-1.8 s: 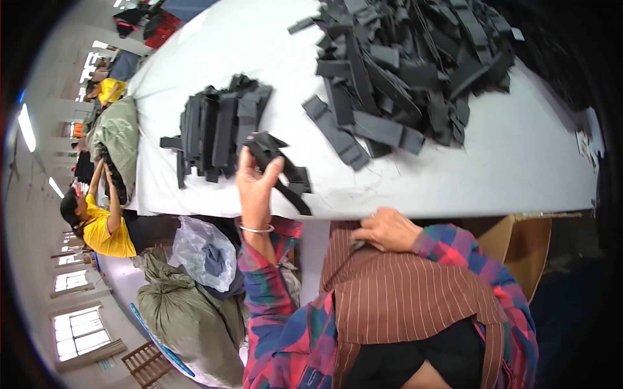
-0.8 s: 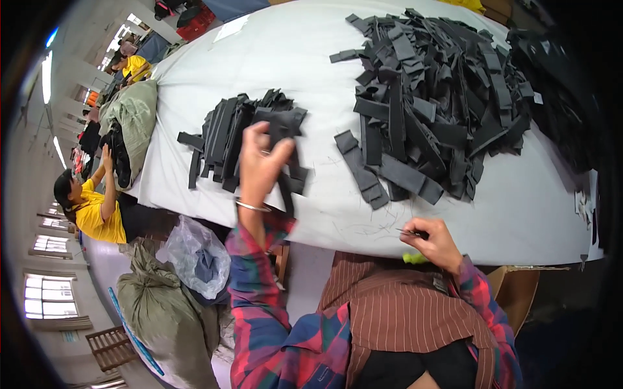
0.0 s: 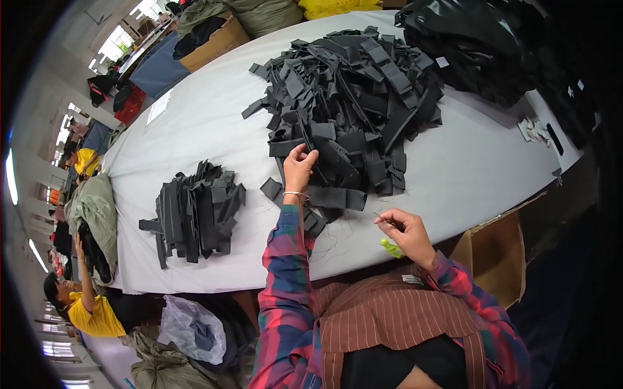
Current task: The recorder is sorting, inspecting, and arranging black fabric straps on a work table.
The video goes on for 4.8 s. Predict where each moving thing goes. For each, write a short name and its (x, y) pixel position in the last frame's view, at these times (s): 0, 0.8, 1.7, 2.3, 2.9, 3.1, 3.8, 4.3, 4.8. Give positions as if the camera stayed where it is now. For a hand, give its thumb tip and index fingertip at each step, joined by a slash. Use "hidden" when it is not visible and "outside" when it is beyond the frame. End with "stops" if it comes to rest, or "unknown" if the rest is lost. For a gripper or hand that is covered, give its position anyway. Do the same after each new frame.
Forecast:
thread snips with neon yellow cord: (391, 223) (379, 238) (392, 225) (349, 181) (326, 161) (352, 151) (347, 146) (344, 141) (338, 143)
black fabric strap: (306, 138) (250, 201) (228, 210) stops
black fabric strap with stitched loops: hidden hidden (302, 137) (291, 179) (287, 184) (282, 185) (292, 180) (290, 182) (302, 179)
left hand: (312, 152)/(301, 146) (255, 213)/(251, 196) (311, 144)/(301, 139) (308, 186)/(302, 179) (311, 194)/(299, 182) (306, 194)/(296, 183) (314, 195)/(304, 182) (313, 191)/(303, 182) (320, 189)/(310, 184)
right hand: (379, 226)/(378, 224) (368, 242)/(366, 239) (383, 230)/(380, 225) (348, 185)/(342, 173) (326, 175)/(320, 152) (350, 160)/(345, 134) (309, 156)/(302, 151) (349, 145)/(345, 133) (309, 166)/(311, 163)

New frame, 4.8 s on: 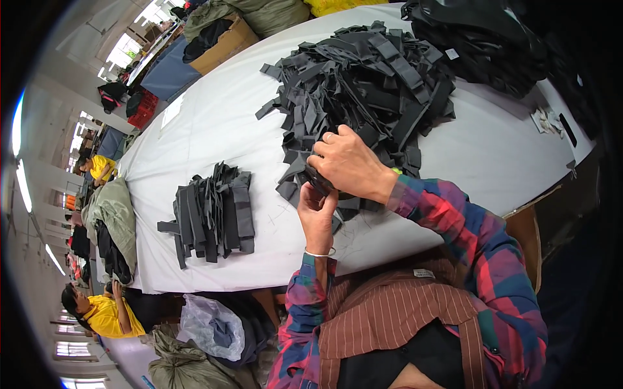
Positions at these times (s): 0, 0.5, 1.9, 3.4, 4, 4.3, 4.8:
thread snips with neon yellow cord: (349, 143) (345, 144) hidden hidden (360, 186) (365, 197) (381, 200)
black fabric strap with stitched loops: (315, 179) (304, 179) (304, 178) (317, 214) (344, 224) (345, 233) (347, 233)
left hand: (334, 188)/(324, 183) (328, 190)/(317, 183) (328, 188)/(313, 180) (303, 197)/(321, 187) (358, 232)/(334, 210) (358, 243)/(339, 228) (360, 247)/(332, 229)
right hand: (321, 166)/(324, 164) (352, 145)/(348, 142) (366, 178)/(364, 178) (333, 156)/(329, 155) (345, 203)/(337, 191) (355, 206)/(354, 207) (365, 207)/(369, 209)

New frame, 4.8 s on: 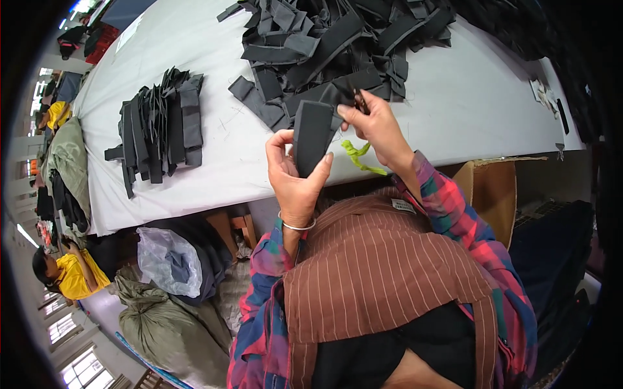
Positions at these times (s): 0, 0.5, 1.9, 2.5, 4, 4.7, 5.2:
thread snips with neon yellow cord: (360, 101) (385, 103) (326, 167) (330, 144) (363, 101) (343, 153) (340, 153)
black fabric strap with stitched loops: (313, 136) (320, 101) (278, 124) (298, 132) (323, 157) (304, 153) (311, 156)
left hand: (329, 155)/(294, 130) (322, 151)/(316, 133) (313, 146)/(304, 119) (325, 162)/(327, 145) (309, 181)/(305, 167) (297, 158)/(300, 151) (303, 158)/(307, 151)
right hand: (339, 108)/(344, 111) (360, 112)/(354, 114) (336, 168)/(330, 156) (329, 145)/(329, 141) (338, 118)/(348, 124) (341, 161)/(338, 147) (341, 157)/(343, 148)

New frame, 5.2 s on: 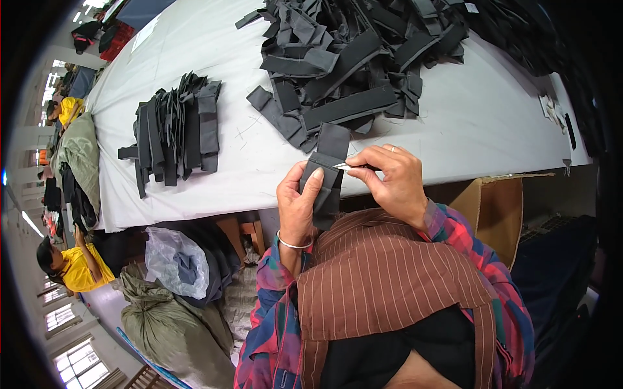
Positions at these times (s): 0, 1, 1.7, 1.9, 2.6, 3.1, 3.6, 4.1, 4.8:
thread snips with neon yellow cord: (354, 167) (362, 167) (362, 173) (358, 192) (361, 182) (359, 161) (373, 181) (368, 184) (361, 127)
black fabric strap with stitched loops: (326, 169) (316, 157) (322, 153) (326, 148) (321, 136) (320, 152) (313, 158) (322, 158) (331, 181)
left hand: (319, 171)/(323, 164) (315, 171)/(311, 173) (326, 181)/(320, 151) (330, 180)/(332, 157) (340, 175)/(343, 163) (344, 174)/(341, 157) (329, 174)/(324, 158) (326, 172)/(332, 162) (314, 143)/(328, 138)
right hand: (355, 172)/(357, 162) (356, 180)/(352, 162) (354, 181)/(347, 168) (357, 195)/(345, 184) (352, 186)/(355, 178) (345, 166)/(343, 146) (373, 189)/(371, 175) (358, 185)/(359, 173) (356, 135)/(357, 120)

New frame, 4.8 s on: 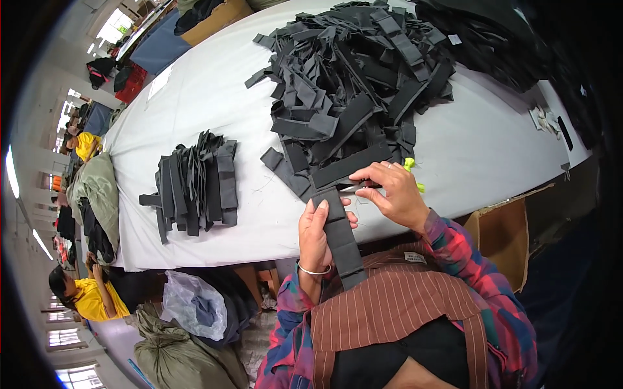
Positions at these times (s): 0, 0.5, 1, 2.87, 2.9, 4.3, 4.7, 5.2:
thread snips with neon yellow cord: (362, 185) (347, 185) (354, 181) (355, 198) (358, 196) (363, 222) (362, 230) (360, 237)
black fabric strap with stitched loops: (340, 233) (343, 236) (351, 235) (351, 240) (351, 239) (350, 251) (353, 253) (355, 256)
left hand: (323, 201)/(335, 195) (328, 204)/(338, 197) (326, 201)/(342, 196) (323, 206)/(338, 209) (318, 205)/(338, 205) (340, 213)/(338, 217) (344, 212)/(342, 215) (348, 213)/(346, 218)
right hand: (358, 192)/(358, 178) (353, 188)/(353, 181) (341, 186)/(345, 182) (344, 205)/(346, 195) (345, 202)/(348, 197) (362, 230)/(362, 216) (366, 234)/(363, 225) (366, 233)/(351, 227)

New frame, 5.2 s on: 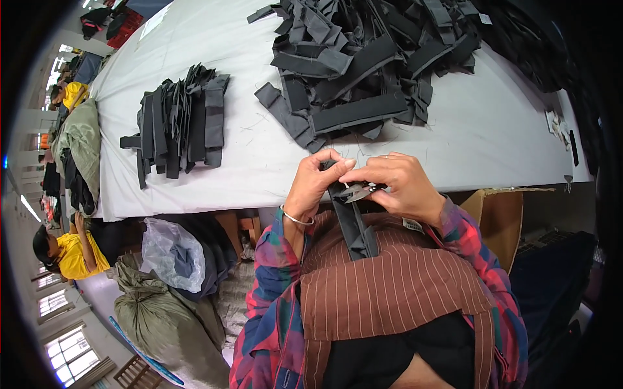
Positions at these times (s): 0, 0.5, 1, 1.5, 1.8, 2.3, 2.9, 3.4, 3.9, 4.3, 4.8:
thread snips with neon yellow cord: (360, 191) (369, 202) (371, 185) (364, 192) (368, 187) (377, 181) (390, 146) (397, 135) (393, 141) (358, 175) (345, 163)
black fabric strap with stitched loops: (351, 212) (350, 211) (353, 208) (355, 211) (356, 210) (358, 208) (353, 194) (359, 192) (358, 186) (347, 194) (343, 191)
left hand: (350, 162)/(346, 167) (347, 159)/(345, 167) (342, 159)/(347, 165) (345, 161)/(351, 165) (345, 160)/(351, 164) (346, 158)/(355, 160) (354, 198)/(337, 167) (345, 177)/(347, 163) (338, 163)/(343, 164) (327, 161)/(330, 168) (322, 157)/(325, 164)
right hand: (368, 188)/(353, 178) (366, 198)/(359, 192) (370, 193)/(372, 182) (368, 198)/(369, 185) (368, 194)/(369, 180) (369, 196)/(372, 178) (382, 154)/(383, 158) (383, 142)/(387, 148) (376, 145)/(379, 144) (356, 185)/(355, 165) (350, 170)/(350, 159)

